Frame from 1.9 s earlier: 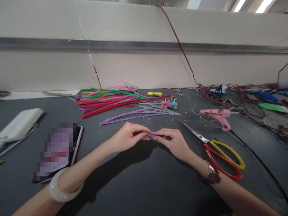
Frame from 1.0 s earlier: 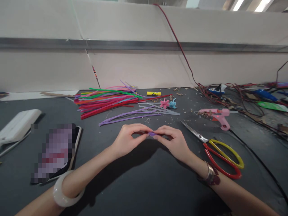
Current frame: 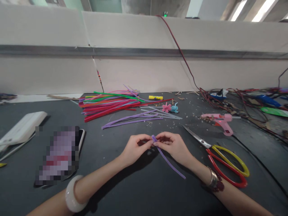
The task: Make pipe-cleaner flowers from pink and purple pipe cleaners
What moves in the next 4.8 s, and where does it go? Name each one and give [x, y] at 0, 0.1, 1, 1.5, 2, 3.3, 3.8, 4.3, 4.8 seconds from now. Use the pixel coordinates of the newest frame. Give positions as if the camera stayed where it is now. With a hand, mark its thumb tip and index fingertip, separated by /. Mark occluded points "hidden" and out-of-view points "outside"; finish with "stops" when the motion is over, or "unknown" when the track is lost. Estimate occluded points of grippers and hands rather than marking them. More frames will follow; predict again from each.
purple pipe cleaner: [162, 155] [163, 158] [153, 161] [154, 163] [156, 162] [157, 158] [153, 138] stops
left hand: [155, 142]/[157, 143] [155, 142]/[156, 143] [154, 142]/[155, 143] [153, 142]/[154, 144] [153, 143]/[153, 141] [149, 136]/[151, 136] [149, 136]/[150, 135] [148, 136]/[150, 134] [152, 141]/[152, 136]
right hand: [155, 144]/[154, 140] [154, 146]/[154, 141] [155, 147]/[152, 140] [156, 148]/[152, 141] [156, 147]/[153, 140] [150, 152]/[150, 141] [154, 143]/[152, 141] [156, 143]/[154, 139] [159, 142]/[155, 139]

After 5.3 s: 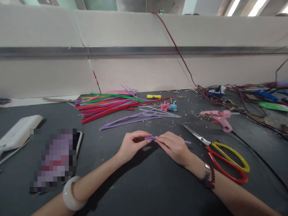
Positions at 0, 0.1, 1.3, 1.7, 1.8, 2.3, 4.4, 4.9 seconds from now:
purple pipe cleaner: [153, 138] [153, 138] [158, 132] [156, 132] [157, 131] [157, 130] [160, 131] [156, 137]
pink hot glue gun: [219, 116] [219, 116] [220, 114] [210, 103] [210, 103] [191, 134] hidden [224, 120]
right hand: [159, 143]/[154, 141] [159, 143]/[154, 141] [217, 120]/[222, 120] [211, 106]/[219, 106] [212, 107]/[218, 106] [183, 140]/[180, 139] unknown

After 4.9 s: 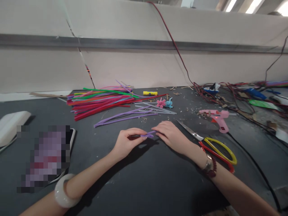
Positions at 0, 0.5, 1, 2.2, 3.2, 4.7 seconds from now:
purple pipe cleaner: [150, 134] [152, 135] [151, 136] [150, 137] [147, 140] [153, 148]
left hand: [146, 138]/[147, 136] [146, 139]/[147, 140] [145, 138]/[147, 138] [147, 140]/[148, 138] [148, 142]/[150, 140] [145, 136]/[145, 129]
right hand: [157, 134]/[151, 131] [159, 135]/[155, 133] [159, 137]/[154, 136] [156, 139]/[153, 137] [154, 141]/[151, 141] [150, 144]/[148, 148]

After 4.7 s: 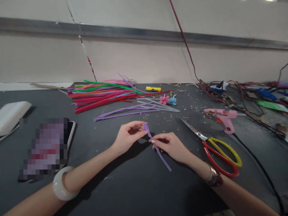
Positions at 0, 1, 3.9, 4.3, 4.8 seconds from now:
purple pipe cleaner: [155, 145] [153, 150] [149, 144] [151, 149] [150, 150]
scissors with red and yellow handles: [210, 144] [210, 144] hidden [188, 172] [188, 170]
left hand: [148, 133]/[147, 125] [150, 137]/[149, 132] [154, 144]/[153, 147] [154, 148]/[155, 151] [155, 151]/[153, 156]

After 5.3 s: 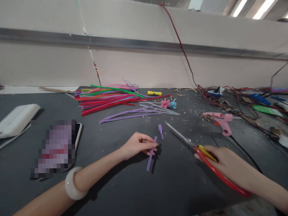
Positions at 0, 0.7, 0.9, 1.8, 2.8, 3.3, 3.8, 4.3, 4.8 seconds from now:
purple pipe cleaner: [152, 154] [151, 139] [150, 140] [160, 135] [157, 138] [156, 136] [157, 139] [156, 140] [157, 142]
scissors with red and yellow handles: [202, 154] [199, 139] stops
left hand: [158, 146]/[158, 147] [150, 133]/[149, 134] [151, 134]/[150, 135] [158, 144]/[159, 147] [155, 139]/[154, 133] [156, 140]/[154, 134] [156, 139]/[156, 138] stops
right hand: [197, 154]/[202, 156] [159, 151]/[152, 148] [159, 151]/[152, 148] [162, 134]/[160, 130] [160, 139]/[158, 134] [160, 137]/[159, 136] [160, 139]/[156, 137] [161, 140]/[156, 138] [160, 143]/[156, 140]

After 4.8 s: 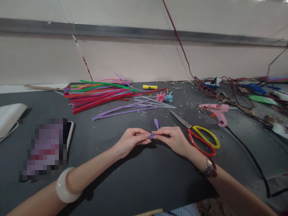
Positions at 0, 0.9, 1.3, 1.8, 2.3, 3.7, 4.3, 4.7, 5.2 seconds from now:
left hand: [151, 136]/[150, 135] [148, 131]/[150, 132] [152, 139]/[152, 137] [153, 139]/[152, 137] [155, 141]/[153, 138] [150, 136]/[151, 138] [149, 131]/[148, 132] [151, 134]/[149, 137] [152, 140]/[150, 142]
right hand: [155, 137]/[151, 135] [158, 135]/[153, 134] [158, 135]/[154, 135] [154, 134]/[154, 133] [156, 131]/[156, 131] [156, 132]/[155, 131] [155, 136]/[153, 134] [158, 132]/[158, 130] [158, 132]/[158, 127]

